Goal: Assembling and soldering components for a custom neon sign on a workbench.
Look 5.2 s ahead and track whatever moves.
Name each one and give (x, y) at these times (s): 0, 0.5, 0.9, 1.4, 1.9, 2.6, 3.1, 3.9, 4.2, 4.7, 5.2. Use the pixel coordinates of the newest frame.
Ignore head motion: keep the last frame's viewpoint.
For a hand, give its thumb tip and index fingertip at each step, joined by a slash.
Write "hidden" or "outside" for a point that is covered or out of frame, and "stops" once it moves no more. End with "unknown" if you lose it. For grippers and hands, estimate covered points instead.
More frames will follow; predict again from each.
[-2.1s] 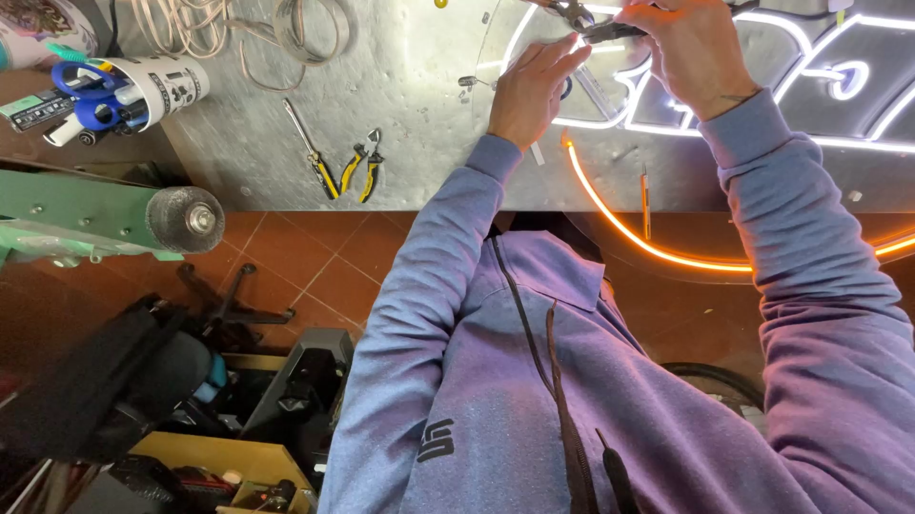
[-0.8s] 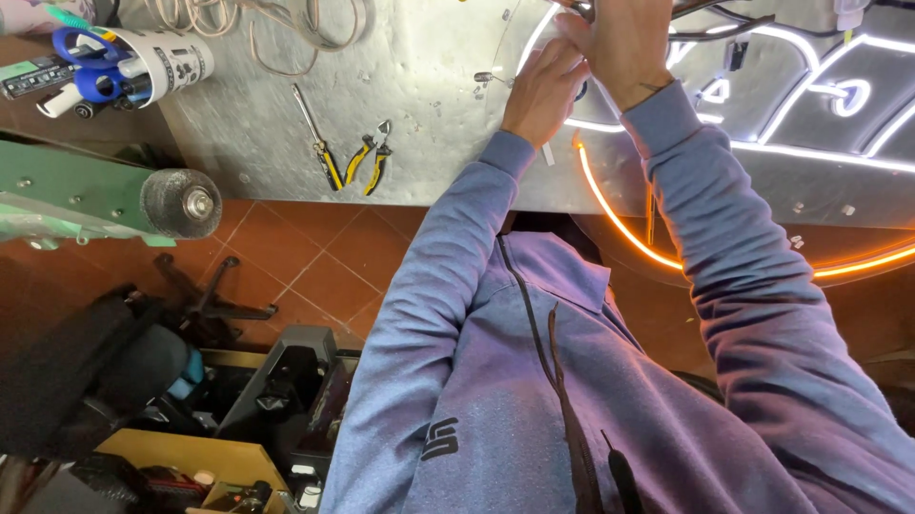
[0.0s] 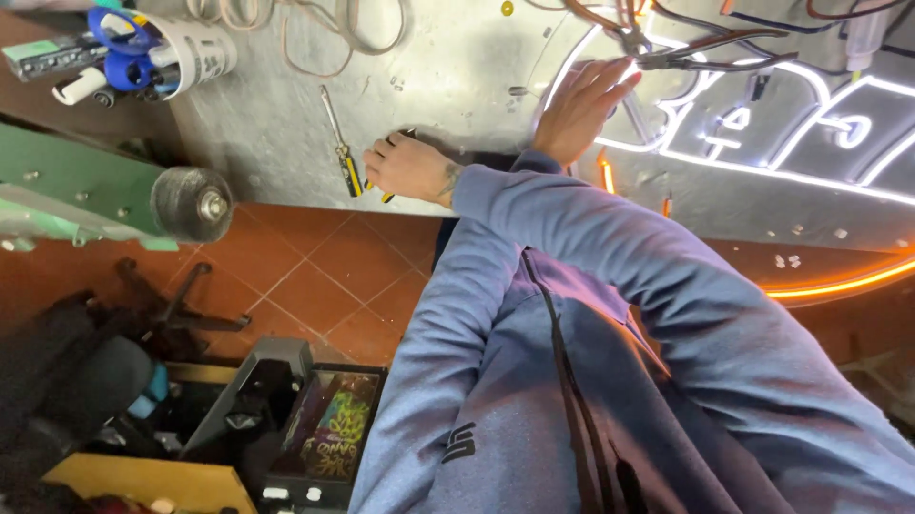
yellow and black cutting pliers: (389, 168) (582, 64) (627, 45) (729, 31) (656, 12) (606, 28) (601, 64) (590, 50) (595, 62) (595, 62) (611, 68)
left hand: (608, 100)/(634, 72) (592, 111)/(602, 99) (608, 101)/(626, 85) (596, 101)/(626, 77) (593, 105)/(621, 78) (594, 105)/(624, 73) (593, 110)/(601, 95) (590, 115)/(620, 75) (591, 121)/(623, 83) (599, 120)/(627, 95) (583, 81)/(617, 45)
right hand: (381, 169)/(381, 165) (574, 116)/(580, 68) (654, 54)/(650, 4) outside (639, 72)/(640, 4) (603, 61)/(611, 38) (618, 89)/(612, 17) (655, 88)/(649, 56) (641, 94)/(652, 67) (643, 105)/(643, 101) (644, 111)/(646, 102)

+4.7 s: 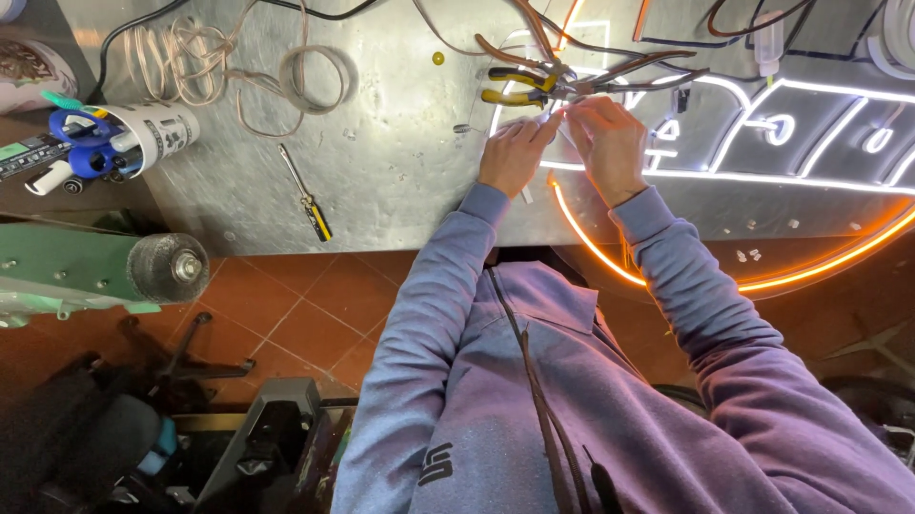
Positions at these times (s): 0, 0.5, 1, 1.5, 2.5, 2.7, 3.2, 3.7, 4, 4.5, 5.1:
yellow and black cutting pliers: (525, 87) (540, 87) (536, 94) (539, 97) (539, 99) (537, 100) (549, 111) stops
left hand: (540, 134)/(560, 109) (516, 103)/(538, 67) (515, 102)/(537, 77) (507, 113)/(538, 79) (520, 114)/(537, 82) (521, 115)/(537, 84) (496, 180)/(502, 163) (604, 275)/(588, 282) (649, 302)/(628, 307) (689, 318)/(682, 320) (724, 324)/(731, 323)
right hand: (570, 118)/(568, 114) (572, 123)/(572, 115) (570, 125)/(572, 118) (604, 108)/(602, 101) (609, 106)/(608, 91) (612, 103)/(610, 90) (635, 157)/(633, 149) (739, 285)/(736, 281) (752, 322)/(742, 323) (828, 322)/(818, 323) outside

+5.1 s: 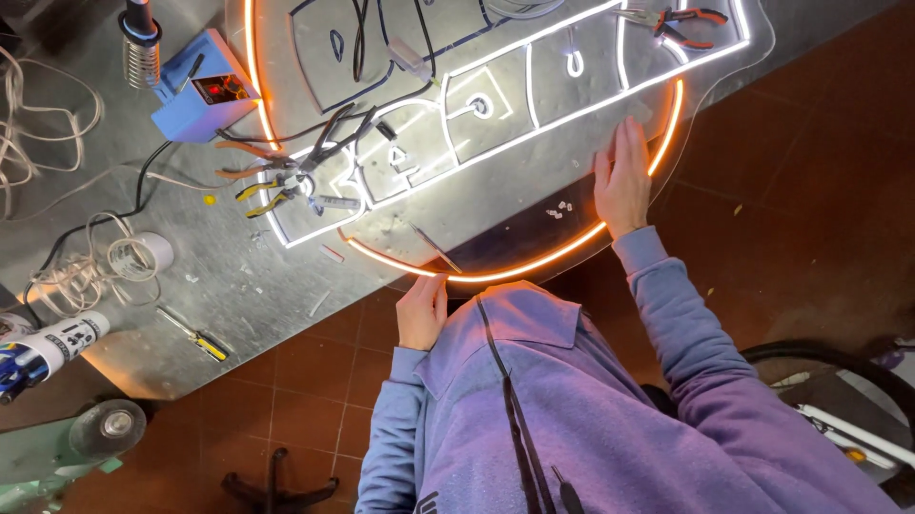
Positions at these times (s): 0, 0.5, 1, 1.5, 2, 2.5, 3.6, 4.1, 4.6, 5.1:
orange and black needle-nose pliers: (675, 24) (675, 24) (667, 29) (683, 5) outside outside stops
left hand: (441, 282)/(448, 278) (447, 281)/(456, 276) (432, 296)/(434, 286) (453, 278)/(459, 267) (627, 144)/(629, 135) (679, 25)/outside (669, 20)/(669, 4) (665, 23)/(667, 8) (661, 26)/(661, 8) (638, 67)/(637, 41)
right hand: (600, 155)/(616, 127) (557, 187)/(554, 164) (649, 46)/(656, 18) (674, 10)/outside outside (745, 16)/outside (705, 44)/(695, 4) (694, 48)/(699, 1) (705, 30)/outside (682, 52)/(669, 28)

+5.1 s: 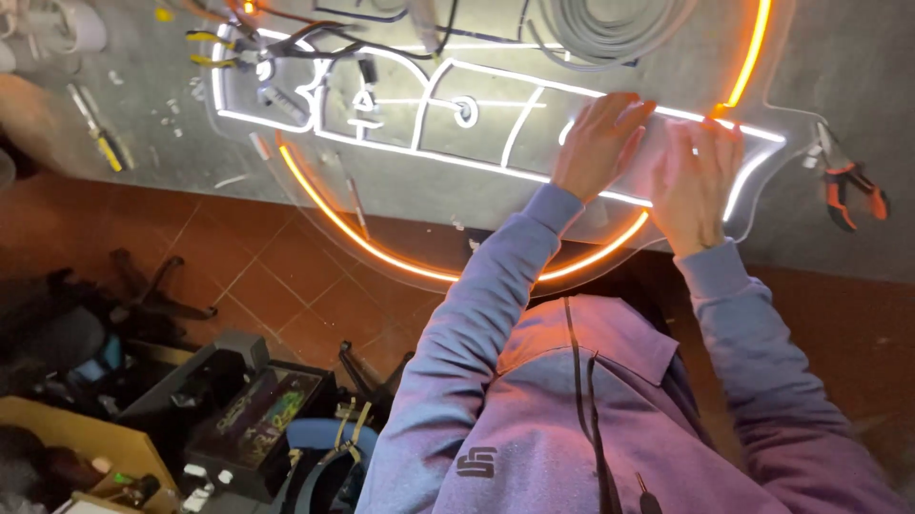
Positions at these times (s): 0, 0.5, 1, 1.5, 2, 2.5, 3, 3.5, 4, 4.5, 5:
small translucent glue bottle: (425, 21) (430, 3) (543, 34) (741, 181) (720, 167) (717, 173) (722, 175) (743, 187) (765, 194) (824, 196) hidden
left hand: (633, 133)/(649, 106) (440, 20)/outside (551, 55)/(543, 24) (679, 168)/(688, 144) (659, 168)/(690, 134) (655, 164)/(688, 134) (655, 166)/(689, 135) (652, 168)/(686, 139) (655, 166)/(690, 142) (646, 166)/(693, 138) (635, 164)/(680, 133)
right hand: (665, 155)/(669, 121) (611, 174)/(609, 158) (638, 188)/(648, 157) (728, 181)/(766, 158) (718, 167)/(754, 152) (716, 172)/(752, 161) (722, 175)/(754, 165) (743, 182)/(775, 174) (766, 190)/(797, 182) (874, 194)/(868, 180) unknown

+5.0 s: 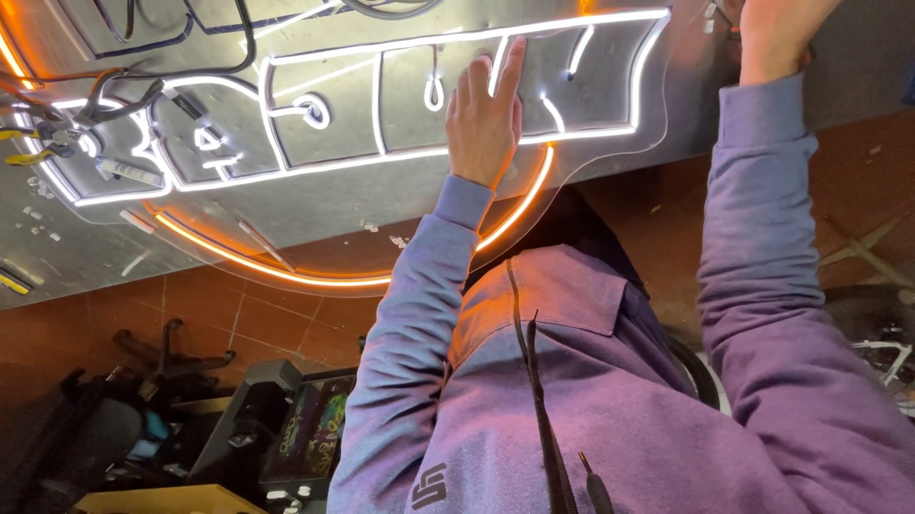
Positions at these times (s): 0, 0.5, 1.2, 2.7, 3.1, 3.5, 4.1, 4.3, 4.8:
left hand: (498, 88)/(519, 39) (499, 92)/(518, 42) (516, 87)/(521, 42) (532, 85)/(538, 42) (523, 88)/(537, 41) (535, 93)/(532, 47) (537, 92)/(533, 46) (536, 90)/(530, 50) (529, 94)/(532, 46)

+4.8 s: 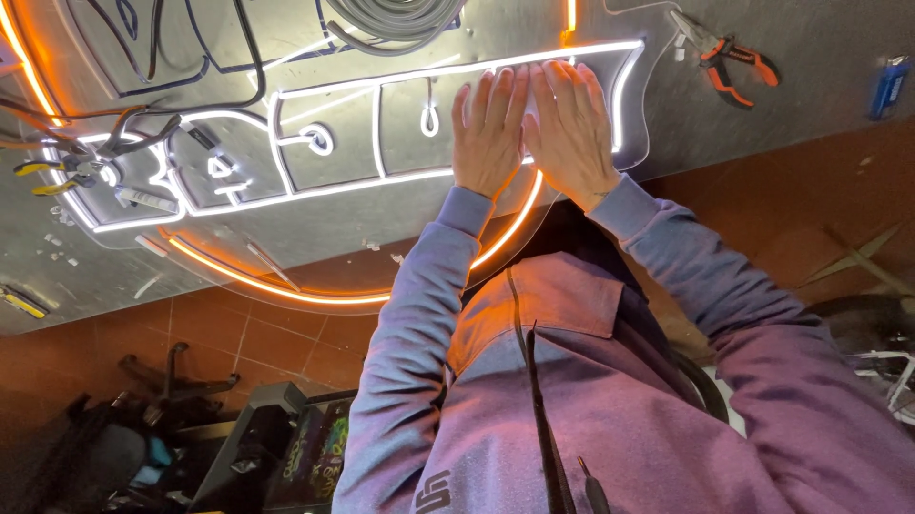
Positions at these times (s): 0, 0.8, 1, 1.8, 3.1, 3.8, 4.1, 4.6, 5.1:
orange and black needle-nose pliers: (723, 56) (723, 56) (723, 56) (724, 54) (557, 125) stops
right hand: (529, 114)/(534, 65) (552, 109)/(554, 68) (551, 111)/(551, 67) (715, 78)/(745, 30) (542, 140)/(559, 115) stops

